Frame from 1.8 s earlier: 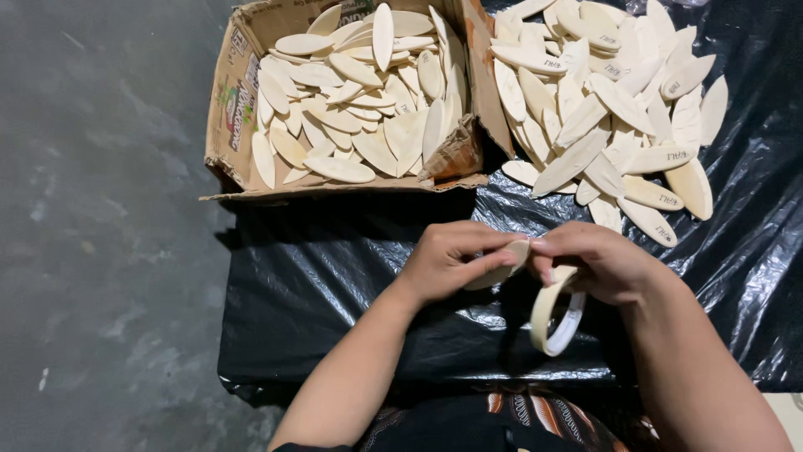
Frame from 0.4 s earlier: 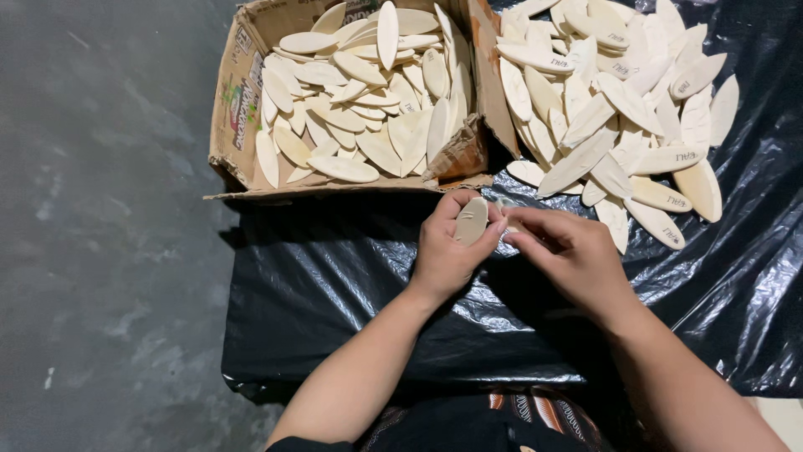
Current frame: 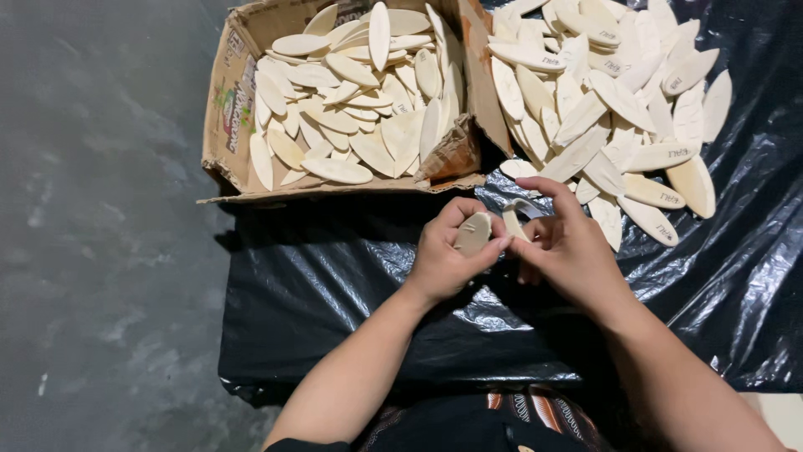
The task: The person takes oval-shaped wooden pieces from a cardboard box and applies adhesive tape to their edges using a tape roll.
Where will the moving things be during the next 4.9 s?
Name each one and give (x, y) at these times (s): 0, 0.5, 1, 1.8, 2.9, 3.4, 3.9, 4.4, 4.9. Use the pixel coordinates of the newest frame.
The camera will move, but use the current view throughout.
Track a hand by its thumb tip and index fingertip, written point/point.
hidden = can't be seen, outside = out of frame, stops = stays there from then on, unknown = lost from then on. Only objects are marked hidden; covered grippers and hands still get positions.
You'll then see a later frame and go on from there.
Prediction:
roll of cream adhesive tape: (522, 231) (493, 239) (518, 275) (517, 278) (533, 294) (545, 291) (537, 293) (535, 307) (524, 303)
oval wooden piece: (472, 235) (436, 210) (447, 221) (459, 223) (489, 231) (491, 234) (493, 236) (490, 245) (493, 247)
left hand: (508, 243)/(489, 222) (468, 213)/(447, 193) (485, 228)/(462, 205) (500, 233)/(485, 206) (494, 217)/(504, 195) (495, 218)/(506, 199) (502, 221)/(510, 199) (493, 214)/(514, 206) (496, 215)/(515, 208)
right hand: (514, 245)/(519, 185) (506, 249)/(492, 196) (505, 260)/(496, 202) (511, 234)/(507, 229) (509, 226)/(502, 224) (510, 226)/(503, 226) (503, 230)/(498, 231) (499, 242)/(494, 240) (504, 235)/(500, 243)

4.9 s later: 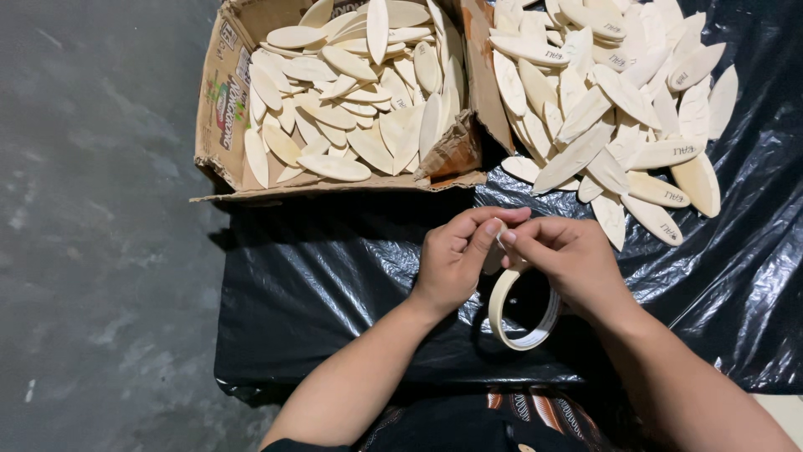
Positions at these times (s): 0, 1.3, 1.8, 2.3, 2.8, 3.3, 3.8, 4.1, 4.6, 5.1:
roll of cream adhesive tape: (524, 305) (514, 299) (516, 305) (517, 307) (527, 294) (514, 263) (541, 276) (534, 268) stops
oval wooden piece: (493, 249) (490, 244) (490, 242) (492, 248) (498, 247) (485, 222) (487, 213) stops
left hand: (497, 216)/(516, 209) (487, 209)/(506, 205) (484, 212)/(502, 210) (492, 214)/(508, 211) (490, 210)/(512, 198) (475, 209)/(475, 194) (474, 211)/(468, 201) stops
right hand: (505, 235)/(500, 243) (505, 238)/(505, 250) (499, 248)/(502, 256) (497, 245)/(504, 257) (501, 237)/(501, 241) (506, 235)/(504, 217) (524, 233)/(514, 233) (529, 225)/(521, 218) (528, 225)/(516, 210) (529, 223)/(516, 210)

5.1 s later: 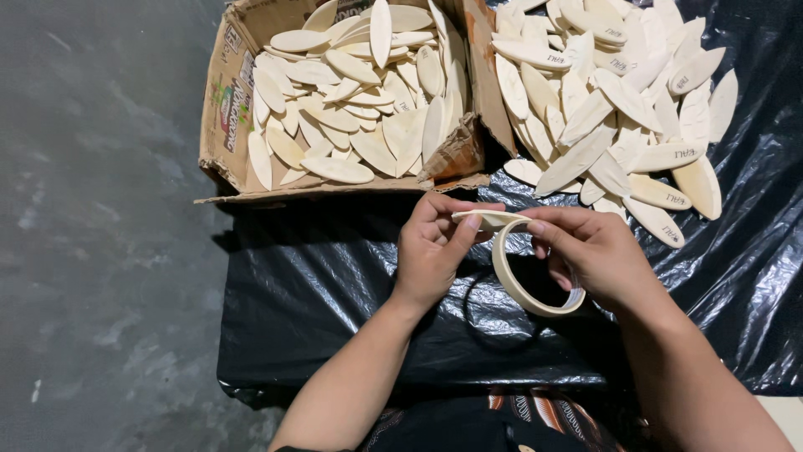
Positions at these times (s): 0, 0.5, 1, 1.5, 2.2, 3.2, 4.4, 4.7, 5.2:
roll of cream adhesive tape: (538, 267) (532, 268) (526, 269) (527, 263) (537, 255) (536, 253) (549, 246) (543, 250) (532, 243)
oval wooden piece: (491, 217) (487, 219) (485, 222) (476, 223) (473, 220) (496, 211) (494, 216) (488, 218) (493, 210)
left hand: (476, 215)/(470, 205) (502, 217)/(500, 202) (496, 229)/(493, 204) (486, 220)/(481, 206) (488, 216)/(483, 201) (486, 223)/(494, 209) (486, 225)/(483, 216) (489, 223)/(474, 219) (486, 221)/(496, 197)
right hand: (533, 225)/(520, 212) (530, 225)/(519, 215) (528, 228)/(516, 217) (534, 228)/(522, 204) (546, 222)/(536, 197) (547, 217)/(534, 200) (560, 207)/(545, 193) (555, 212)/(543, 197) (549, 211)/(528, 194)

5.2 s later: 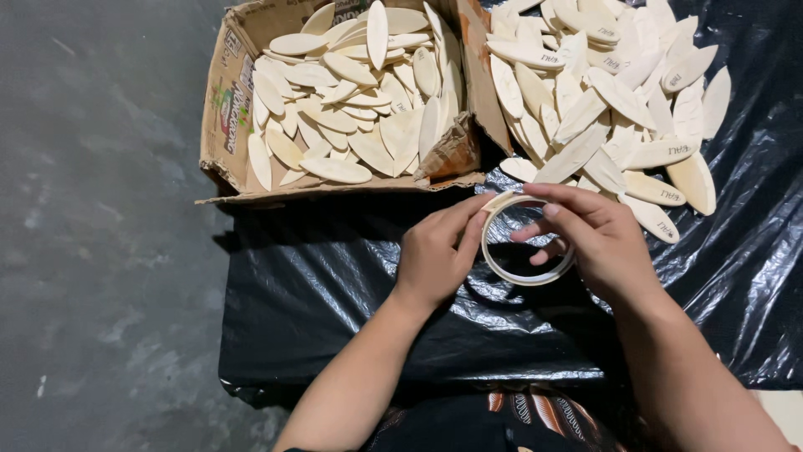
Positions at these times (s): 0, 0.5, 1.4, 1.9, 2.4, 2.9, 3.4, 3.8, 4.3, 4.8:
roll of cream adhesive tape: (528, 240) (542, 240) (551, 236) (550, 232) (545, 234) (551, 228) (556, 236) (560, 237) (551, 257) (542, 277)
oval wooden piece: (489, 207) (489, 212) (484, 220) (485, 219) (489, 222) (486, 232) (485, 246) (490, 254) (478, 255) (479, 255)
left hand: (483, 218)/(492, 195) (488, 225)/(502, 200) (492, 226)/(501, 209) (490, 225)/(498, 211) (486, 224)/(496, 219) (490, 229)/(494, 239) (499, 243)/(504, 252) (497, 252)/(502, 265) (494, 258)/(492, 258) (494, 253)/(489, 252)
right hand: (544, 208)/(524, 191) (557, 200)/(539, 186) (563, 198)/(544, 185) (562, 195)/(546, 182) (554, 196)/(539, 187) (560, 192)/(545, 184) (561, 204)/(547, 202) (565, 208)/(549, 205) (508, 253)/(498, 241) (496, 251)/(512, 250)

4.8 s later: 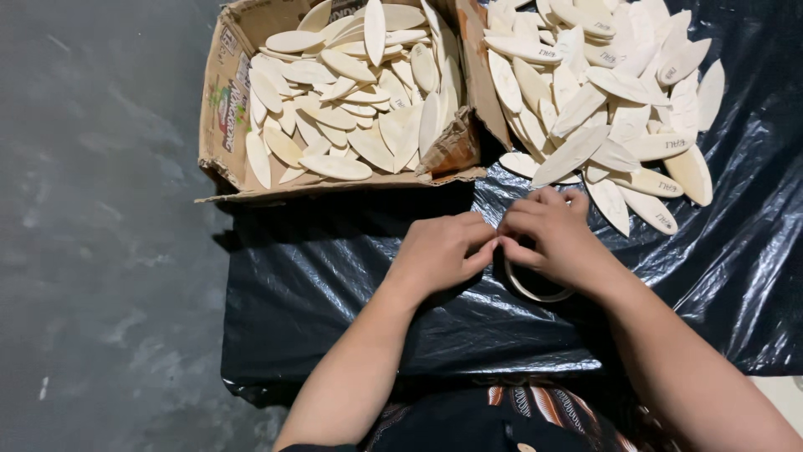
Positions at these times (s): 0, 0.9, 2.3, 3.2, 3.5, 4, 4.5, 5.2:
roll of cream adhesive tape: (542, 269) (522, 259) (518, 248) (519, 245) (531, 232) (509, 327) (501, 335) (520, 308)
oval wooden piece: (481, 247) (484, 246) (559, 192) stops
oval wooden piece: hidden hidden hidden (417, 21) (469, 129) (467, 262) (468, 287) (480, 268)
left hand: (495, 246)/(490, 245) (500, 227)/(482, 187) (486, 17)/(497, 6) (410, 47)/(414, 34) (459, 134)/(446, 111) (465, 257)/(485, 244) (494, 295)/(498, 270) (500, 276)/(494, 272)
right hand: (496, 244)/(512, 243) (514, 218)/(507, 211) (513, 208)/(510, 206) (512, 203)/(510, 194) (544, 187)/(540, 180) (512, 278)/(505, 273) (503, 299)/(494, 294) (523, 245)/(520, 236)

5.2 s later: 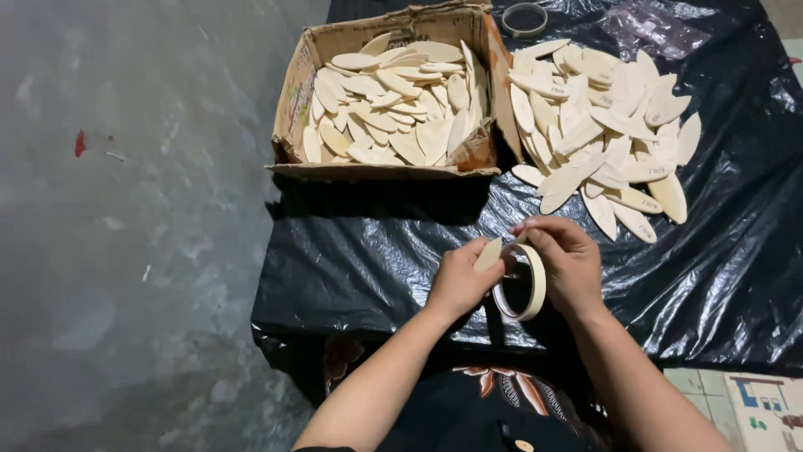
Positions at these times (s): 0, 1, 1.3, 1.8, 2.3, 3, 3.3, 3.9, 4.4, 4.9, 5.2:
roll of cream adhesive tape: (519, 281) (520, 269) (512, 266) (503, 279) (509, 275) (511, 276) (511, 277) (511, 278) (507, 281) (492, 268) (484, 244)
oval wooden piece: (488, 256) (490, 233) (485, 224) (490, 227) (497, 230) (498, 229) (498, 230) (502, 230) (500, 231) (481, 228) (451, 215)
left hand: (504, 264)/(500, 261) (491, 229)/(497, 214) (477, 221)/(489, 208) (487, 229)/(496, 210) (495, 231)/(504, 215) (495, 231)/(506, 214) (495, 231)/(505, 214) (499, 234)/(510, 216) (503, 238)/(507, 220) (486, 224)/(487, 210) (452, 210)/(454, 195)
right hand: (526, 230)/(524, 222) (496, 230)/(502, 211) (512, 227)/(511, 214) (495, 240)/(498, 232) (503, 234)/(523, 197) (501, 235)/(517, 203) (500, 234)/(514, 204) (501, 230)/(512, 212) (503, 234)/(513, 213) (488, 256)/(510, 203) (479, 268)/(499, 224)

